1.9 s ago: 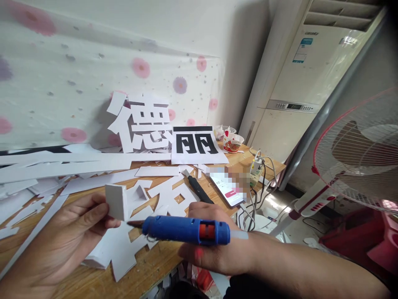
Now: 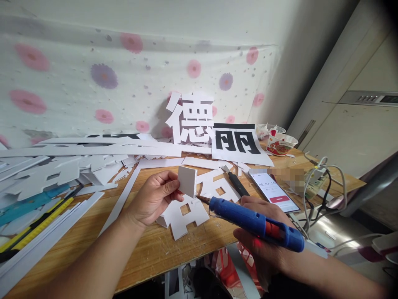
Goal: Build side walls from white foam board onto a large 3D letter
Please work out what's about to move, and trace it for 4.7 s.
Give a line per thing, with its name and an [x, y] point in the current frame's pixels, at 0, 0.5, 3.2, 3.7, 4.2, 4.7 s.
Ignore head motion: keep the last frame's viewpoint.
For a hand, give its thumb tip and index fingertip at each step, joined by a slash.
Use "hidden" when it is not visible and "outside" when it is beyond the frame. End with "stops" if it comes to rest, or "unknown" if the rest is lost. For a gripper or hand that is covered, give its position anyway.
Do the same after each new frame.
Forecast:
blue hot glue gun: [255, 223] [254, 223] [259, 207] stops
small white foam board square: [187, 182] [190, 186] [172, 227] stops
left hand: [182, 182]/[180, 182] [183, 184]/[182, 185] [170, 215]/[176, 223] [169, 216]/[175, 222] [164, 216]/[173, 224] [162, 216]/[171, 224]
right hand: [238, 227]/[256, 241] [238, 226]/[255, 238] [243, 223]/[243, 213] [242, 224]/[240, 215] stops

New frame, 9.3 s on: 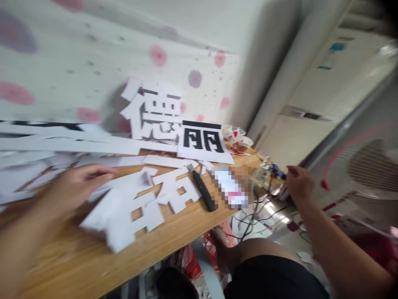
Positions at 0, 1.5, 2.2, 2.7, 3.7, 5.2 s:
small white foam board square: [112, 235] [137, 232] [134, 234] [129, 238] [119, 241] [102, 247]
right hand: [284, 169]/[283, 167] [111, 254]/[89, 237] [109, 256]/[100, 237] [106, 258]/[96, 239] [107, 256]/[97, 238] [165, 203]/[158, 204]

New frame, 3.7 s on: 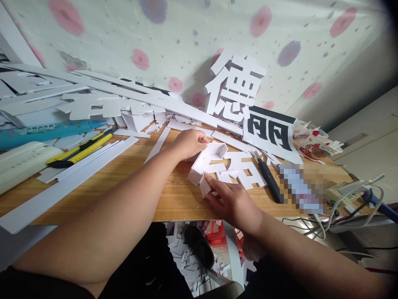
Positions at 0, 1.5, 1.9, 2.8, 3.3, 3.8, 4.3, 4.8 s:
wide white foam board strip: [231, 142] [231, 142] [231, 142] [231, 142] [228, 138] [243, 125] [244, 149] [244, 149]
small white foam board offcut: hidden hidden hidden [248, 129] [242, 139] [242, 139] [242, 139] hidden
left hand: [206, 146]/[208, 147] [212, 140]/[211, 131] [197, 125]/[195, 128] [197, 123]/[194, 125] [199, 126]/[196, 127] [198, 124]/[194, 125] [202, 119]/[196, 119] [201, 123]/[197, 121]
right hand: [212, 192]/[204, 177] [250, 173]/[241, 172] [247, 149]/[242, 147] [240, 135]/[237, 139] [239, 144]/[240, 141] [260, 138]/[262, 134] [266, 145]/[267, 143] [271, 148]/[270, 149]

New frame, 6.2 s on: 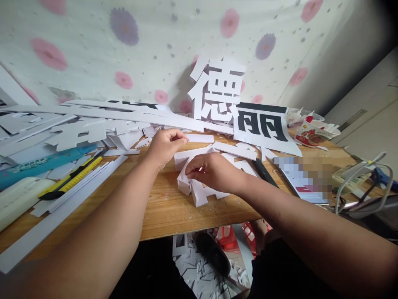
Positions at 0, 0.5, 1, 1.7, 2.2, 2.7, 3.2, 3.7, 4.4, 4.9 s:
narrow white foam board sliver: [189, 180] [190, 187] [189, 186] [189, 186] [189, 183] [188, 181] [186, 179] [212, 143] [197, 144] [212, 172]
left hand: [187, 140]/[187, 142] [189, 142]/[189, 144] [191, 145]/[191, 146] [192, 145]/[192, 146] [192, 145]/[191, 147] [193, 145]/[191, 147] [192, 145]/[190, 148] [199, 145]/[197, 143] [201, 142]/[195, 152] [226, 176]/[211, 182]
right hand: [190, 175]/[186, 181] [195, 179]/[191, 188] [194, 182]/[188, 185] [193, 183]/[188, 184] [193, 179]/[187, 180] [187, 177]/[185, 181] [184, 178]/[185, 181] [207, 139]/[210, 137] [246, 158]/[242, 148] [267, 177]/[272, 141]

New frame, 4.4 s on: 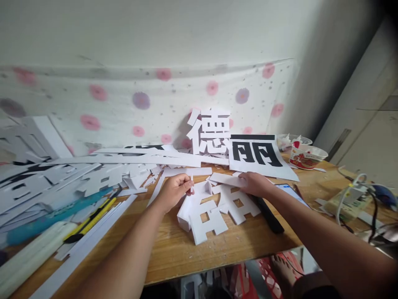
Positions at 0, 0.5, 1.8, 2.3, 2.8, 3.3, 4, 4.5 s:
wide white foam board strip: [228, 180] [210, 188] [171, 257] [175, 251] [168, 296] outside [185, 284] outside
narrow white foam board sliver: [192, 184] [192, 212] [258, 269] [257, 267] outside outside [253, 296] outside
left hand: [194, 182]/[191, 190] [199, 215]/[194, 219] [214, 285]/[205, 261] [218, 286]/[208, 263] outside outside outside outside/[244, 280]
right hand: [242, 189]/[238, 178] [244, 211]/[238, 183] outside/[248, 236] outside/[246, 240] outside/[232, 271] outside/[230, 270] outside/[244, 269] outside

